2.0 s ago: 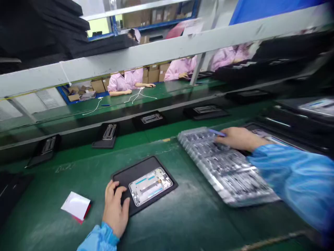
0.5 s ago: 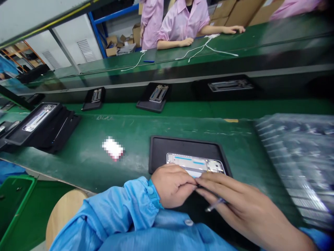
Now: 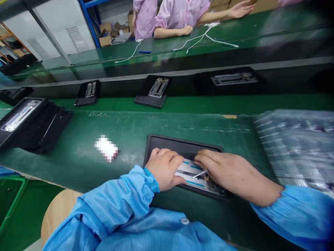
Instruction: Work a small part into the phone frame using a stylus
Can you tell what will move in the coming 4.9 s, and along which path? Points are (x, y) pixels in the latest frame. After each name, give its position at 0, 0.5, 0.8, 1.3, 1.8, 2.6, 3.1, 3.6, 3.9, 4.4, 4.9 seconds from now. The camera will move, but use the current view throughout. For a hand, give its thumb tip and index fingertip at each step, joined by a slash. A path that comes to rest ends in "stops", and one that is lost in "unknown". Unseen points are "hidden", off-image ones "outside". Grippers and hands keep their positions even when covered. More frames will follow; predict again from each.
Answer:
purple stylus: (200, 174) (211, 185) (202, 183) (204, 174) (196, 182) (235, 175) (234, 177) (225, 180) (228, 177) (235, 177) (228, 177)
left hand: (187, 182)/(183, 160) (186, 188)/(185, 165) (186, 188)/(184, 165) (186, 187)/(183, 166) (186, 187)/(182, 167) (183, 187)/(179, 167) stops
right hand: (201, 162)/(195, 161) (205, 170)/(197, 169) (202, 170)/(194, 168) (200, 169)/(196, 168) (205, 180)/(195, 168) (207, 168)/(203, 168) (206, 169)/(203, 170) (202, 170)/(198, 170) (203, 169)/(199, 168) (209, 169)/(205, 170) (205, 169)/(201, 169)

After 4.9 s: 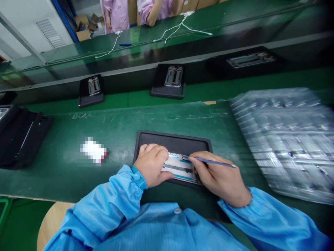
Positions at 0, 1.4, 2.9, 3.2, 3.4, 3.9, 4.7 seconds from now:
purple stylus: (212, 162) (183, 91) hidden (204, 182) (195, 211) (192, 215) (179, 183)
black tray with phone frame: (174, 160) (175, 158) outside stops
black tray with phone frame: (170, 80) (179, 79) (174, 158) stops
white and red sticker sheet: (94, 151) (94, 151) (104, 166) (139, 196) (148, 204) (147, 205) (117, 166)
left hand: (174, 177)/(168, 160) (159, 163)/(157, 163) (102, 154)/(98, 149) (145, 179)/(140, 172) (156, 184)/(153, 179) (157, 185)/(156, 183) (118, 153)/(117, 149)
right hand: (191, 158)/(188, 158) (180, 92)/(184, 85) unknown

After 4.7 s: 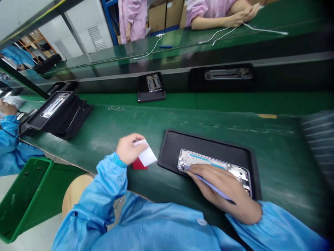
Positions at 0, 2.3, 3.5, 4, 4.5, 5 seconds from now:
purple stylus: (213, 188) outside hidden hidden outside (233, 194)
white and red sticker sheet: (145, 155) (120, 129) (116, 126) stops
small thin dark part: hidden hidden hidden outside (238, 180) (211, 174)
left hand: (146, 145)/(145, 141) (132, 127)/(127, 124) (203, 163)/(208, 164) (208, 162)/(212, 166) (235, 180)/(234, 174) (211, 177)/(210, 178)
right hand: (193, 173)/(188, 172) outside unknown

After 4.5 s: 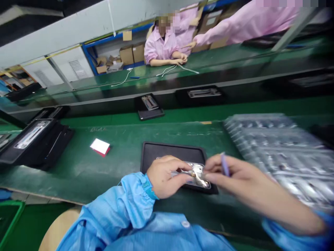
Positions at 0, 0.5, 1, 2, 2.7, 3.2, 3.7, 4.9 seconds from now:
purple stylus: (269, 151) (193, 188) (197, 190) (189, 174) (190, 176) (184, 175) (243, 153) (210, 166)
small thin dark part: (192, 174) (179, 176) (185, 171) hidden hidden hidden hidden hidden
left hand: (190, 175)/(189, 171) (179, 178)/(180, 179) (182, 172)/(183, 171) (173, 171)/(173, 163) stops

